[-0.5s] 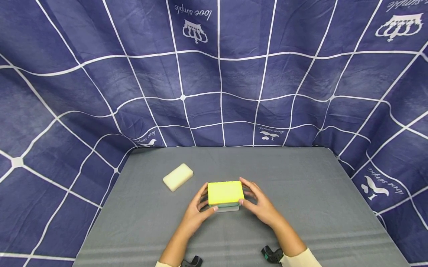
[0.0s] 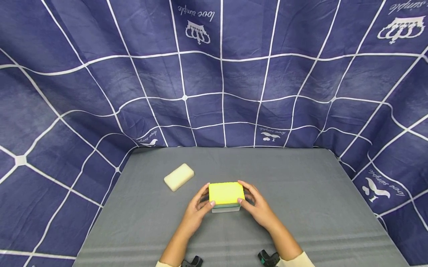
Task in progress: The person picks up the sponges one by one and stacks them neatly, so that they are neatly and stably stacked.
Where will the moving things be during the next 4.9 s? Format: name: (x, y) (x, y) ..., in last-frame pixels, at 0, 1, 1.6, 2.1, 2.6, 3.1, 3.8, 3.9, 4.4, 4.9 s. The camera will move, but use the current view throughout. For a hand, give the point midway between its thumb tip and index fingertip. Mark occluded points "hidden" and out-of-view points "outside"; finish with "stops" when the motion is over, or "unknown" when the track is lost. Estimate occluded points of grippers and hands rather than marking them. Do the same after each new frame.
left hand: (209, 195) (203, 192) (185, 186) (174, 184) (165, 184) stops

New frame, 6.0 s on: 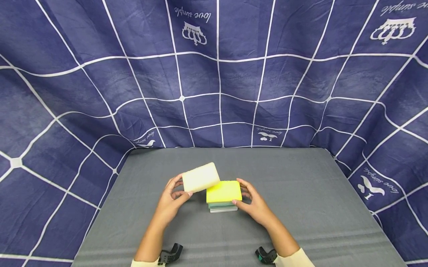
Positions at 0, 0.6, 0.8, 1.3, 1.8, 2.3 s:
pale cream sponge: (201, 178) (217, 184) (221, 185) (223, 188) stops
left hand: (184, 186) (201, 188) (205, 189) stops

